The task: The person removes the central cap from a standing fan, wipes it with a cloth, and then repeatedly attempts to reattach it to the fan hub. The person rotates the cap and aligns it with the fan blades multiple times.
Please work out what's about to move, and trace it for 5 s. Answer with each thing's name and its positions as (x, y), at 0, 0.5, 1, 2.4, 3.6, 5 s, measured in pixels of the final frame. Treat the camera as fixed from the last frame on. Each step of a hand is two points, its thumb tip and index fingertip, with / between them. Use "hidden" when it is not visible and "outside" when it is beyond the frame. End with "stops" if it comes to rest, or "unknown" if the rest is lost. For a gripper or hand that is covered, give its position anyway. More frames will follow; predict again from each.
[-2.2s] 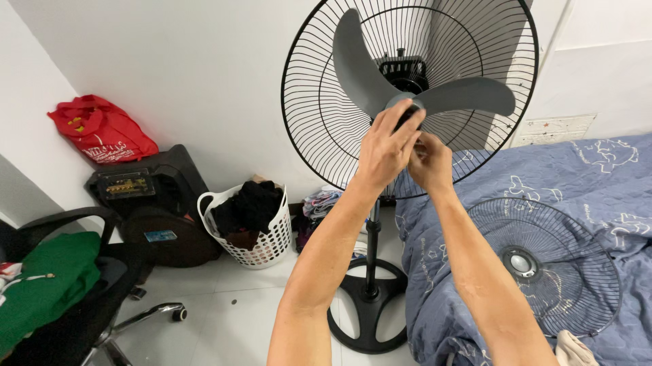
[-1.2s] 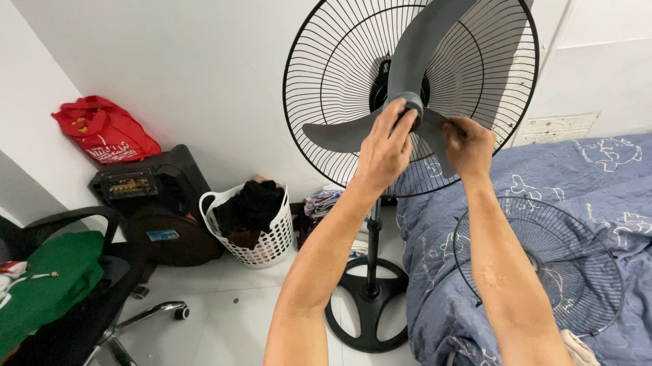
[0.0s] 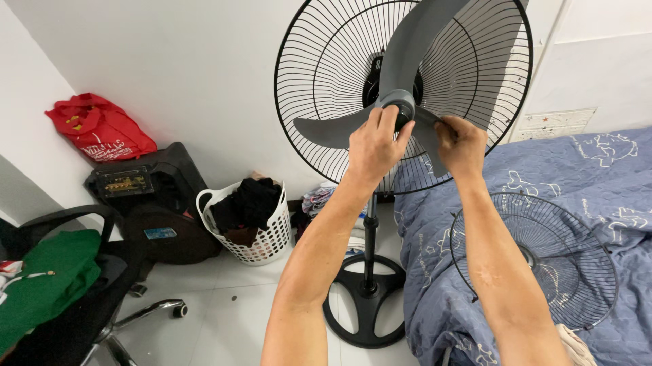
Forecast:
left hand: (411, 123)/(395, 112) (410, 129)/(404, 101) (413, 120)/(392, 102) (411, 129)/(400, 105) (409, 125)/(400, 110) (406, 130)/(417, 104)
right hand: (438, 122)/(441, 118) (438, 124)/(441, 118) (437, 124)/(439, 117) (436, 127)/(439, 121) (436, 128)/(438, 123) (431, 133)/(433, 131)

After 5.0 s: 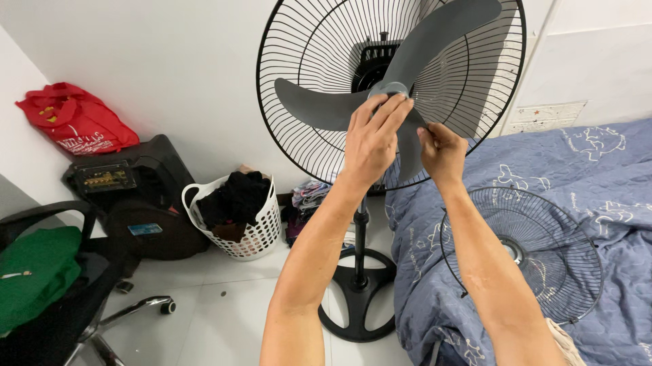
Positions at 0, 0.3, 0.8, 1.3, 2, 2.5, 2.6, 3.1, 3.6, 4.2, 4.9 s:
left hand: (395, 126)/(406, 99) (396, 124)/(398, 100) (400, 133)/(403, 101) (399, 124)/(398, 97) (404, 121)/(391, 98) (404, 121)/(398, 100) (402, 123)/(400, 100) (397, 128)/(398, 105) (404, 124)/(403, 102) (389, 126)/(395, 104) (392, 130)/(405, 107)
right hand: (422, 129)/(424, 126) (422, 129)/(425, 126) (423, 129)/(425, 125) (422, 128)/(424, 126) (422, 129)/(425, 125) (421, 129)/(424, 126) (421, 129)/(423, 127) (421, 130)/(424, 127) (421, 131)/(424, 128) (410, 147)/(418, 136) (411, 142)/(412, 139)

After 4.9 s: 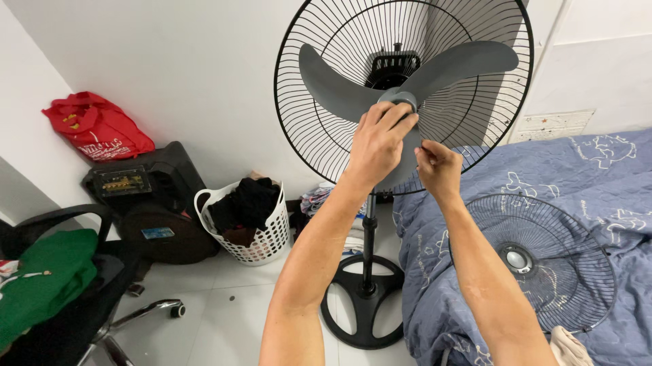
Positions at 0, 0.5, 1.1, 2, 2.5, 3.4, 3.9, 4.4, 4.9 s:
left hand: (400, 136)/(412, 114) (398, 133)/(407, 105) (410, 135)/(414, 115) (394, 135)/(397, 85) (393, 135)/(385, 90) (388, 130)/(378, 112) (388, 128)/(382, 108) stops
right hand: (417, 148)/(419, 146) (417, 149)/(419, 144) (416, 148)/(418, 146) (411, 134)/(417, 108) (406, 133)/(398, 112) (395, 135)/(406, 105) (399, 132)/(417, 112) (403, 137)/(408, 106) (404, 137)/(415, 103)

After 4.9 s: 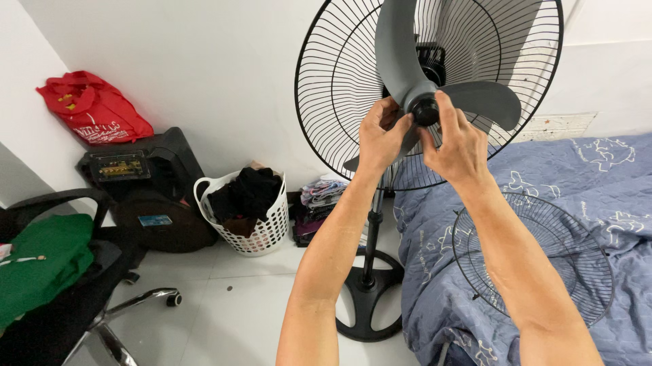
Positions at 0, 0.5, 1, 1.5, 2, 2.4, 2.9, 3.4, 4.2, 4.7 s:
black fan hub cap: (425, 111) (425, 112) (426, 113) (426, 111) (430, 111) (458, 132) (446, 145) (448, 121) (435, 207) (487, 275)
left hand: (409, 116)/(402, 100) (411, 114)/(402, 100) (409, 115)/(403, 100) (410, 117)/(400, 101) (406, 111)/(396, 93) (396, 119)/(377, 100) (442, 162)/(434, 142) (397, 125)/(379, 105) (408, 109)/(394, 88) (494, 271)/(498, 263)
right hand: (422, 130)/(438, 96) (416, 130)/(438, 104) (419, 124)/(436, 105) (422, 126)/(442, 101) (422, 123)/(444, 97) (476, 133)/(447, 122) (464, 151)/(438, 132) (443, 133)/(452, 104) (428, 212)/(440, 195) (483, 273)/(493, 266)

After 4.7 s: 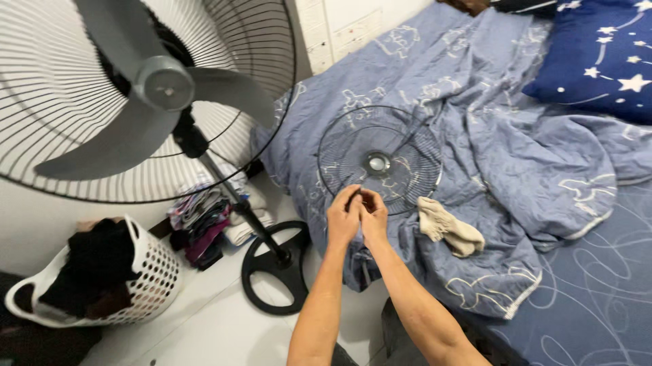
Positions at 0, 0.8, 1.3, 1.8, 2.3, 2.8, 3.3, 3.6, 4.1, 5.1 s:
black fan hub cap: (357, 200) (379, 181) (316, 187) (253, 180) (201, 106) (160, 96) (162, 96) (169, 97) (161, 98) (163, 95)
beige cloth: (449, 228) (469, 185) (453, 197) stops
left hand: (356, 196)/(356, 187) (379, 178)/(381, 174) (323, 194)/(294, 172) (263, 183)/(211, 161) (163, 132)/(110, 110) (156, 113)/(110, 75) (150, 108)/(121, 79) (149, 108)/(123, 80) (153, 109)/(124, 80) (149, 102)/(125, 80)
right hand: (354, 199)/(359, 188) (456, 181)/(480, 164) (334, 186)/(323, 173) (273, 181)/(262, 162) (216, 119)/(202, 93) (183, 107)/(156, 84) (177, 108)/(160, 85) (182, 108)/(165, 88) (172, 111)/(158, 90) (173, 112)/(159, 84)

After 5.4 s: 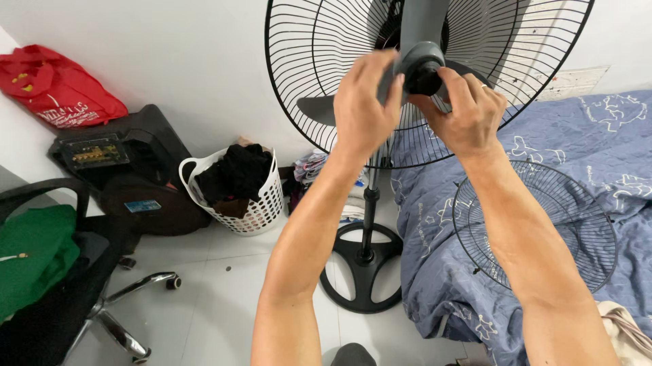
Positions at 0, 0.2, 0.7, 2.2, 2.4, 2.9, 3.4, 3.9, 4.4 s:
left hand: (403, 81)/(394, 52) (420, 96)/(426, 64) (425, 102)/(429, 71) (426, 104)/(438, 79) (434, 96)/(441, 70) (429, 108)/(443, 68) (418, 103)/(435, 71) (419, 98)/(437, 66) (416, 100)/(435, 65)
right hand: (412, 93)/(440, 73) (422, 88)/(439, 69) (454, 91)/(455, 81) stops

